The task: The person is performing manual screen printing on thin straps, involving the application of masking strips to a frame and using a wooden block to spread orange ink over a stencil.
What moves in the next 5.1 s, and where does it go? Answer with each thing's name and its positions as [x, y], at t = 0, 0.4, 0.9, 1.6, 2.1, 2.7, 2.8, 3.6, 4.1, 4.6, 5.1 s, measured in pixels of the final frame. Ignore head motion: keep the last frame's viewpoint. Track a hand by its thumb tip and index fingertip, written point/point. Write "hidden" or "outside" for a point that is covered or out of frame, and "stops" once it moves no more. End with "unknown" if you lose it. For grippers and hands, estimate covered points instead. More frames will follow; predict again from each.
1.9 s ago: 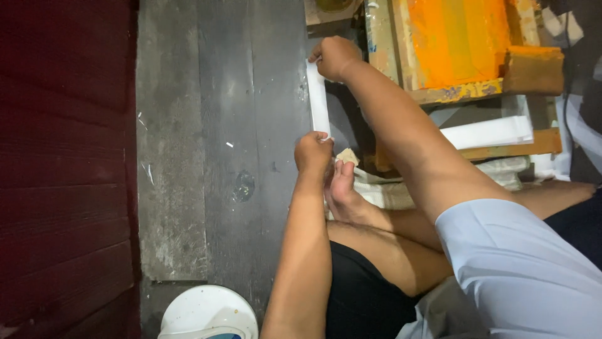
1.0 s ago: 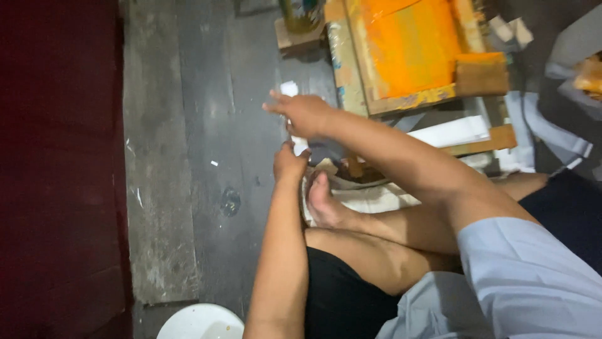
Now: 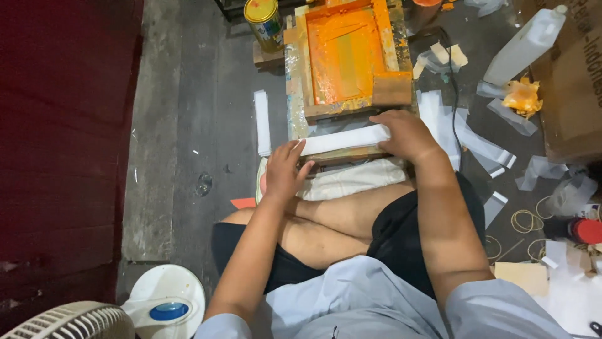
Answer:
translucent plastic strip: [342, 140] [342, 140] [337, 142] [342, 146] [337, 142] [342, 128] [342, 127] [357, 126] [348, 125] [355, 125] [360, 123]
left hand: [312, 164]/[305, 142] [314, 160]/[304, 141] [313, 159]/[305, 142] [319, 163]/[313, 142] [308, 154]/[299, 131] [296, 146]/[290, 138] [295, 146]/[290, 139] [368, 120]/[364, 107] [312, 127]/[312, 117] [307, 135]/[303, 133] [305, 138]/[301, 135]
right hand: [381, 143]/[373, 119] [376, 149]/[367, 129] [374, 147]/[366, 130] [368, 149]/[363, 132] [367, 145]/[366, 138] [387, 118]/[383, 113] [388, 116]/[384, 111] [375, 126]/[374, 122] [394, 118]/[392, 114] [399, 114]/[398, 110] [401, 112]/[399, 108]

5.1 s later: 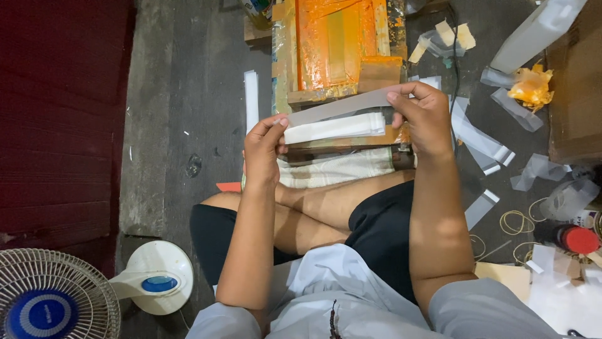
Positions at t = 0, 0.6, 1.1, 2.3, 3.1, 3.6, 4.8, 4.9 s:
translucent plastic strip: [339, 106] [339, 107] [340, 107] [361, 114] [326, 111] [317, 112] [330, 129] [332, 132]
left hand: [286, 120]/[285, 117] [290, 122]/[286, 118] [294, 127]/[283, 114] [322, 130]/[310, 119] [280, 122]/[267, 113] [271, 125]/[258, 115] [295, 156]/[292, 144] [297, 163]/[296, 149]
right hand: [388, 95]/[387, 90] [398, 91]/[391, 87] [388, 98]/[397, 80] [331, 110]/[314, 94] [353, 98]/[332, 86] [355, 95]/[339, 87] [369, 95]/[367, 89] [370, 93]/[368, 87]

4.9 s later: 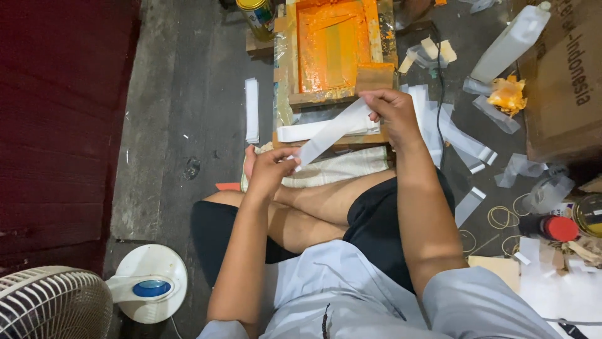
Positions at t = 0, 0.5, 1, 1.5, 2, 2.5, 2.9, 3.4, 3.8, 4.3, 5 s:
translucent plastic strip: [330, 134] [298, 123] [303, 98] [316, 66] [328, 43] [324, 33] [323, 41] [327, 42] [327, 42] [325, 35] [325, 35]
wooden printing screen with orange ink: [335, 46] [335, 46] [330, 39] [325, 12] outside [322, 1] [322, 2] [322, 2] [323, 3] [324, 10] [328, 23]
wooden squeegee block: [375, 79] [375, 79] [375, 79] [366, 41] [371, 16] [369, 13] [370, 14] [370, 13] [370, 13] [369, 20] [367, 44]
left hand: [296, 163]/[296, 151] [298, 162]/[295, 153] [307, 155]/[305, 146] [317, 136]/[316, 129] [326, 110]/[321, 103] [346, 111]/[333, 98] [348, 111]/[325, 101] [353, 117]/[332, 97] [353, 117]/[332, 99] [342, 114]/[321, 84] [288, 85]/[283, 71]
right hand: [366, 97]/[364, 93] [348, 62]/[344, 53] [352, 97]/[343, 58] [349, 66]/[347, 36] [345, 43]/[354, 21] [342, 38]/[357, 13] [346, 41]/[358, 12] [346, 41]/[358, 11] [346, 41]/[358, 12] [346, 49]/[357, 17] [350, 75]/[356, 32]

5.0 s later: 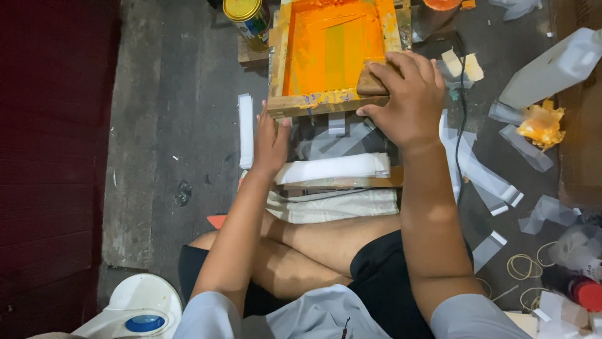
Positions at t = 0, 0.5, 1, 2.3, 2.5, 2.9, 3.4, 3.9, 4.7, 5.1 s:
wooden printing screen with orange ink: [336, 47] [335, 51] [337, 64] stops
wooden squeegee block: [384, 79] [384, 82] [385, 102] [390, 114] [385, 107] [342, 51] [341, 91] [339, 74] [341, 115] [336, 66]
left hand: [286, 120]/[281, 99] [292, 120]/[279, 96] [299, 135]/[282, 104] [308, 136]/[284, 109] [309, 140]/[285, 110] [305, 144]/[287, 115] [304, 146]/[290, 117] [306, 148]/[288, 114] [313, 144]/[285, 107] [306, 147]/[283, 111]
right hand: [362, 115]/[371, 67] [364, 116]/[373, 69] [364, 133]/[364, 79] [383, 136]/[370, 99] [379, 120]/[365, 98] [335, 54]/[328, 54] [338, 100]/[328, 91] [318, 75]/[320, 70] [330, 127]/[334, 122] [322, 67]/[320, 64]

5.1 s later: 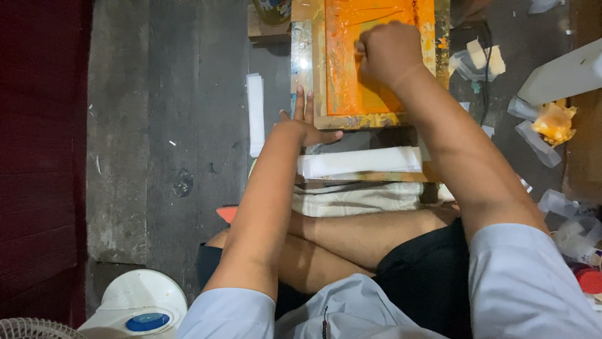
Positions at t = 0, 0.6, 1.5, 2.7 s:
wooden squeegee block: [381, 54] [378, 70] [377, 49] [378, 66]
right hand: [368, 54]/[366, 49] [371, 89]/[356, 52] [365, 64]/[357, 22] [371, 81]/[359, 57]

